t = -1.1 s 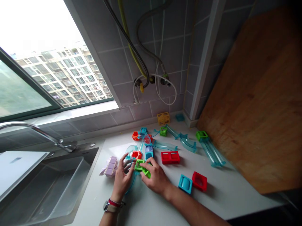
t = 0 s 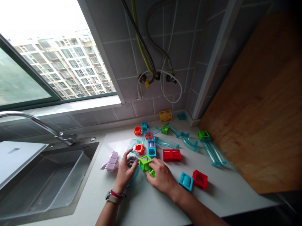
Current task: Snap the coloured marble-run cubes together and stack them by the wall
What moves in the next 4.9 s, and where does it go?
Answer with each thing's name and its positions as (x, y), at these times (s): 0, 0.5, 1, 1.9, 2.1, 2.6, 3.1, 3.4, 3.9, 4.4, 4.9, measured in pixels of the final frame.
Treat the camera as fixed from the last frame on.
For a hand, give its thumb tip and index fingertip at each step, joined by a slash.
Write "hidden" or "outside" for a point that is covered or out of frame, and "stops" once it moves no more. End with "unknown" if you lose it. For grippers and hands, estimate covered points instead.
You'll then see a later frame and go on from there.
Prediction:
green marble-run cube: (151, 171) (159, 177) (163, 176) (185, 144) (182, 144) (179, 151) (180, 147) (180, 149) stops
green marble-run cube: (145, 163) (150, 164) (153, 160) (166, 138) (162, 139) (170, 147) (167, 146) (168, 146) (168, 147) stops
curved clear teal track: (134, 178) (135, 176) (139, 192) hidden hidden hidden hidden hidden hidden hidden hidden
left hand: (138, 159)/(133, 149) (138, 157)/(137, 151) (137, 156)/(135, 151) (169, 138)/(168, 132) (167, 139)/(166, 131) (173, 151)/(172, 137) (170, 153)/(170, 140) (171, 154)/(172, 139) (171, 155)/(171, 137) (171, 156)/(172, 138) (174, 157)/(174, 145)
right hand: (148, 173)/(146, 170) (153, 167)/(153, 166) (160, 166)/(159, 162) (184, 144)/(183, 134) (179, 148)/(180, 131) (174, 159)/(176, 132) (174, 158)/(177, 141) (174, 160)/(176, 142) (174, 159)/(175, 142) (174, 160)/(175, 143) (175, 162)/(178, 144)

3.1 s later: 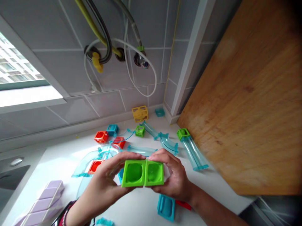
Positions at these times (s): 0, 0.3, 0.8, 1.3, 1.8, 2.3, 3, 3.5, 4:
green marble-run cube: (154, 173) (155, 176) (155, 178) (154, 179) (154, 178) (164, 181) (158, 218) hidden hidden
green marble-run cube: (134, 174) (134, 176) (134, 177) (133, 179) (135, 178) (139, 189) (148, 212) (145, 214) (145, 205)
green marble-run cube: (140, 131) (140, 131) (140, 131) (140, 131) (140, 131) (140, 131) (140, 132) (145, 136) (152, 137)
left hand: (140, 183)/(140, 159) (140, 185)/(141, 160) (140, 187)/(139, 158) (141, 189)/(141, 158) (147, 186)/(147, 165) (154, 203)/(149, 173) outside/(145, 213) outside/(143, 216) (129, 211)/(145, 208)
right hand: (147, 189)/(149, 161) (147, 191)/(148, 164) (147, 191)/(147, 164) (147, 192)/(146, 166) (147, 200)/(151, 167) (191, 203)/(154, 154) (138, 139)/(133, 126) (138, 136)/(139, 134) (142, 136)/(147, 136)

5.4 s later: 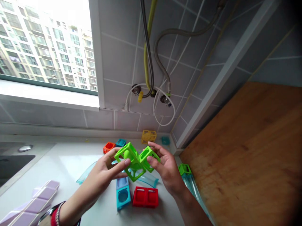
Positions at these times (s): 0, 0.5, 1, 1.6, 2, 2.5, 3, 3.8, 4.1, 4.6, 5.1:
green marble-run cube: (135, 171) (132, 171) (131, 172) (125, 182) (126, 182) (126, 182) (125, 182) (120, 190) (116, 190) (124, 185) (118, 183)
green marble-run cube: (126, 156) (127, 154) (126, 155) (126, 160) (126, 160) (129, 160) (128, 159) (123, 163) (119, 164) (129, 163) (124, 159)
green marble-run cube: (150, 159) (147, 160) (146, 162) (145, 175) (145, 176) (145, 183) (143, 182) (143, 186) (141, 188) (144, 187) (138, 184)
green marble-run cube: (184, 170) (184, 170) (184, 170) (184, 170) (184, 170) (184, 170) (184, 170) (183, 168) (178, 164) (179, 152) (143, 162)
left hand: (130, 159)/(128, 148) (128, 156)/(128, 146) (131, 161)/(128, 152) (131, 162)/(127, 150) (130, 160)/(129, 151) (139, 175)/(134, 155) (138, 177)/(135, 156) (137, 188)/(136, 154) (135, 188)/(133, 152) (136, 188)/(135, 151) (135, 176)/(130, 148)
right hand: (147, 158)/(148, 143) (146, 159)/(150, 148) (145, 160)/(149, 150) (131, 188)/(139, 165) (129, 195)/(138, 164) (128, 199)/(138, 169) (127, 207)/(138, 170) (183, 170)/(184, 165) (181, 169)/(178, 156) (185, 158)/(183, 148) (151, 166)/(149, 151)

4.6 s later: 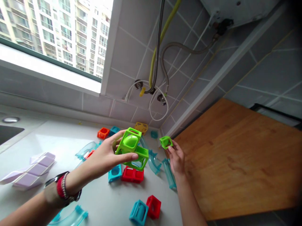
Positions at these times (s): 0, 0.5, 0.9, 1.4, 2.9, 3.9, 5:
green marble-run cube: (126, 155) (122, 153) (123, 151) (124, 152) (125, 150) (122, 159) hidden
green marble-run cube: (131, 141) (127, 138) (127, 136) (127, 137) (129, 134) (127, 141) hidden
green marble-run cube: (140, 159) (136, 156) (136, 154) (138, 154) (139, 153) (137, 163) (139, 166)
green marble-run cube: (166, 143) (142, 141) (140, 140) (142, 141) (142, 139) (141, 148) (134, 153)
left hand: (136, 157)/(136, 134) (136, 149)/(131, 131) (135, 146)/(130, 131) (135, 151)/(129, 131) (135, 142)/(126, 120) (138, 148)/(135, 136) (138, 165)/(137, 137)
right hand: (170, 146)/(169, 140) (148, 144)/(148, 134) (146, 145)/(146, 132) (146, 148)/(147, 132) (144, 164)/(150, 129) (130, 172)/(145, 140) (135, 160)/(135, 143)

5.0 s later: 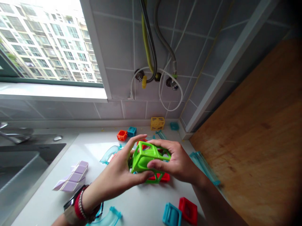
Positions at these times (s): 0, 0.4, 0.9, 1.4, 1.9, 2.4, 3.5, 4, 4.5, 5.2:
green marble-run cube: (147, 156) (147, 159) (160, 147) (176, 128) (175, 129) (170, 130) (167, 126) stops
blue marble-run cube: (172, 215) (172, 215) (172, 215) (172, 215) (172, 215) (172, 215) (172, 215) (172, 215) (170, 216) (162, 214)
left hand: (152, 172)/(147, 137) (152, 173)/(148, 137) (152, 176)/(146, 138) (149, 225)/(156, 184) outside/(155, 189) outside/(155, 189) outside/(155, 187) outside/(160, 192) outside/(180, 209) outside/(164, 207)
right hand: (147, 167)/(145, 145) (146, 177)/(144, 148) (162, 152)/(161, 138) (173, 127)/(175, 121) (171, 124)/(179, 121) (165, 124)/(173, 122) (170, 131)/(170, 119) (210, 203)/(204, 191) (185, 218)/(190, 193) outside/(186, 201)

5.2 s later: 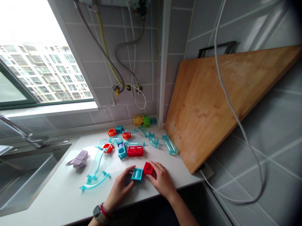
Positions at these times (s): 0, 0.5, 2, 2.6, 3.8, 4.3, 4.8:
red double-cube block: (135, 151) (135, 151) (146, 148) (153, 143) (145, 149) (144, 150) (149, 147)
red marble-run cube: (148, 168) (149, 165) (146, 155) (137, 148) (133, 149) (135, 155) (139, 148)
blue marble-run cube: (137, 175) (137, 167) (137, 167) (137, 167) (137, 167) (137, 167) hidden
left hand: (134, 179)/(135, 167) (131, 164)/(133, 156) (148, 167)/(139, 145) (137, 153)/(132, 141) (133, 148)/(136, 146) (138, 154)/(139, 147) (138, 156)/(138, 152)
right hand: (149, 175)/(148, 160) (150, 171)/(149, 156) (145, 145)/(147, 139) (153, 140)/(153, 136) (145, 152)/(146, 138) (140, 162)/(136, 148) (149, 146)/(149, 138)

